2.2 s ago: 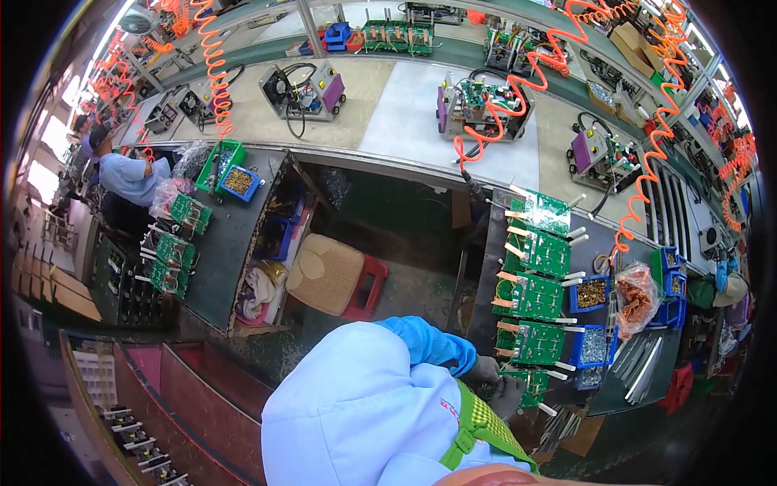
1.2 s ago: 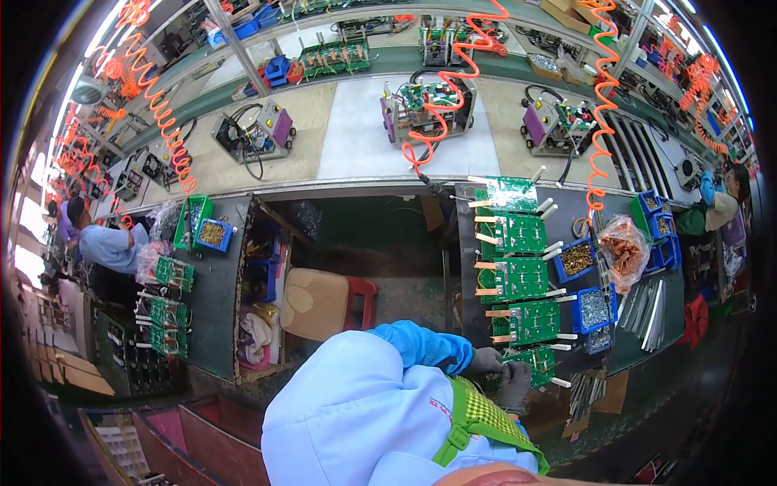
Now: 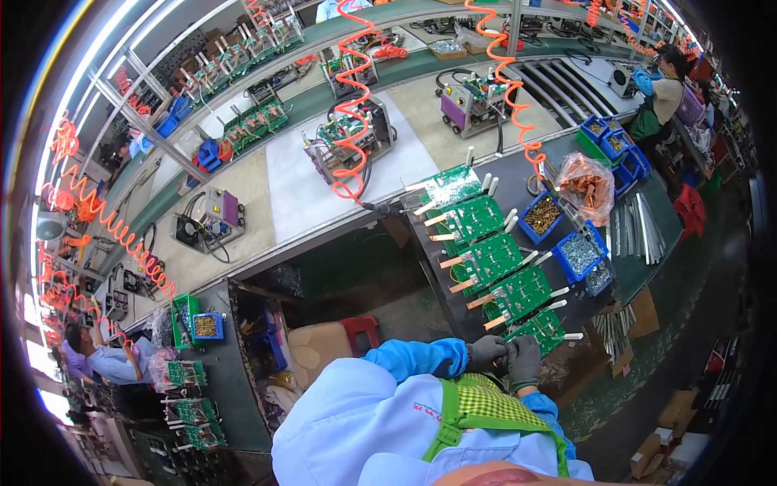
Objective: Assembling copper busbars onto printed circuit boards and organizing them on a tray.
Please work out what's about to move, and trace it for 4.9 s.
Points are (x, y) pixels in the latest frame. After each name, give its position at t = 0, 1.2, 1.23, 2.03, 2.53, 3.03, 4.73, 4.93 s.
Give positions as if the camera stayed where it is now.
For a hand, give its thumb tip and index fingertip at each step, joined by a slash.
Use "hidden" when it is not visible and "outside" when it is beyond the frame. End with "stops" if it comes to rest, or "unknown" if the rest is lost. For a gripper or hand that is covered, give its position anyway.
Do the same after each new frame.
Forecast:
copper busbar strip: hidden hidden hidden hidden hidden hidden (488, 358) (508, 353)
left hand: (507, 351)/(504, 356) (503, 355)/(502, 360) (503, 357)/(503, 359) (509, 352)/(507, 357) (509, 351)/(508, 355) (504, 360)/(506, 360) (493, 355)/(499, 352) (476, 351)/(480, 351)
right hand: (509, 347)/(514, 345) (511, 346)/(514, 344) (510, 347)/(513, 345) (512, 348)/(513, 343) (510, 347)/(511, 342) (510, 349)/(514, 346) (517, 350)/(525, 341) (540, 333)/(546, 322)

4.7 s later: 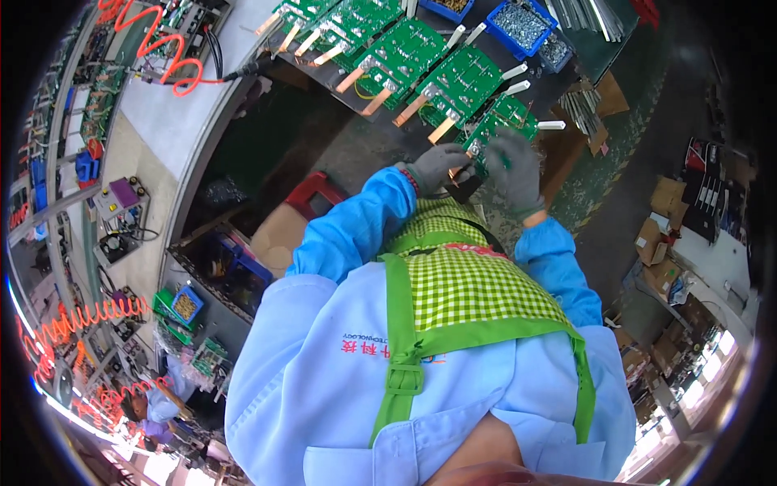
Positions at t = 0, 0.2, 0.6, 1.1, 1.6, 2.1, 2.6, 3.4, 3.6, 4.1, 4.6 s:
copper busbar strip: (458, 171) (480, 160) (529, 137) (533, 188) (520, 189) (496, 183) (491, 183) hidden hidden hidden hidden
left hand: (463, 165)/(468, 160) (440, 164)/(446, 162) (481, 188)/(484, 189) (492, 175)/(491, 167) (491, 173)/(490, 165) (488, 171)/(494, 168) (492, 170)/(492, 168) (491, 179)/(488, 188) (489, 179)/(486, 189) (488, 181)/(486, 187) (491, 176)/(488, 183)
right hand: (490, 154)/(496, 140) (511, 126)/(514, 111) (530, 158)/(533, 149) (536, 206)/(539, 196) (525, 207)/(525, 200) (499, 206)/(499, 199) (491, 210)/(491, 202) (551, 60)/(550, 52) (546, 60)/(546, 53) (534, 38)/(534, 34) (522, 28)/(519, 23)

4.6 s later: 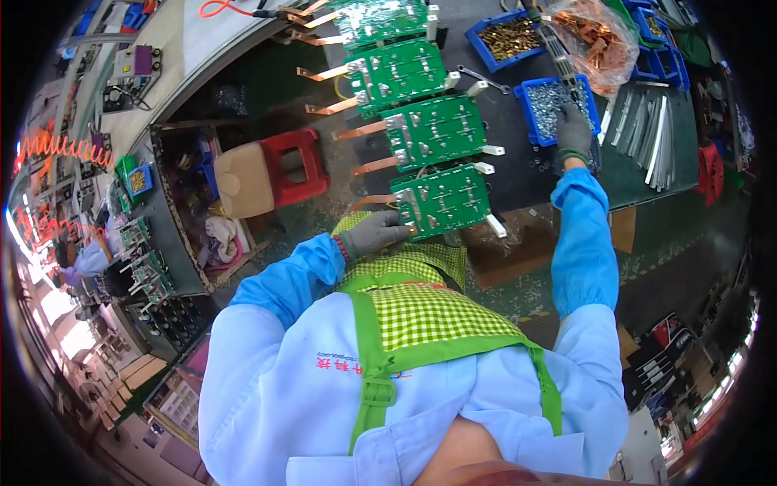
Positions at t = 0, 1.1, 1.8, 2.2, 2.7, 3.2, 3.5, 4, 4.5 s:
right hand: (557, 112)/(559, 106) (425, 244)/(423, 230) (427, 235)/(434, 232) (428, 232)/(432, 226) (419, 233)/(424, 226) (423, 230)/(432, 227) (422, 229)/(430, 226) (423, 231)/(428, 224) (423, 226)/(435, 224)

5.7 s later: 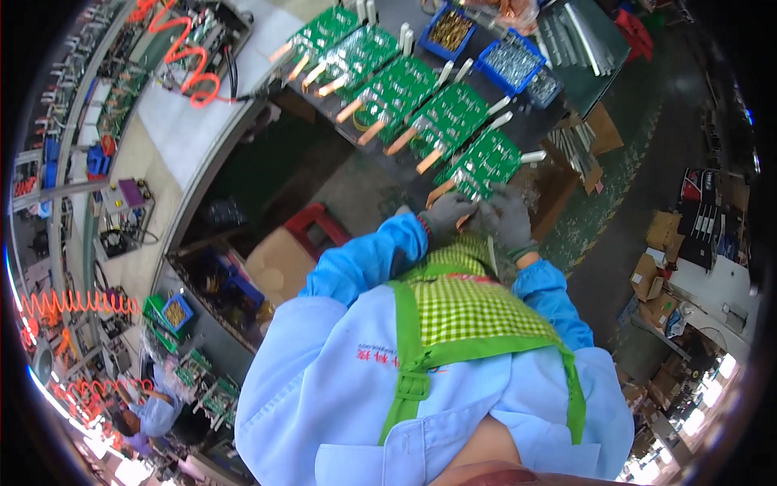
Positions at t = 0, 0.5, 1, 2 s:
small steel wrench: hidden (460, 70) (460, 70) (476, 34)
left hand: (470, 213)/(469, 213) (440, 88)/(443, 92) (446, 60)/(440, 58) (481, 45)/(475, 46)
right hand: (485, 207)/(490, 199) (572, 142)/(573, 139) (522, 84)/(523, 77) (488, 46)/(495, 26)

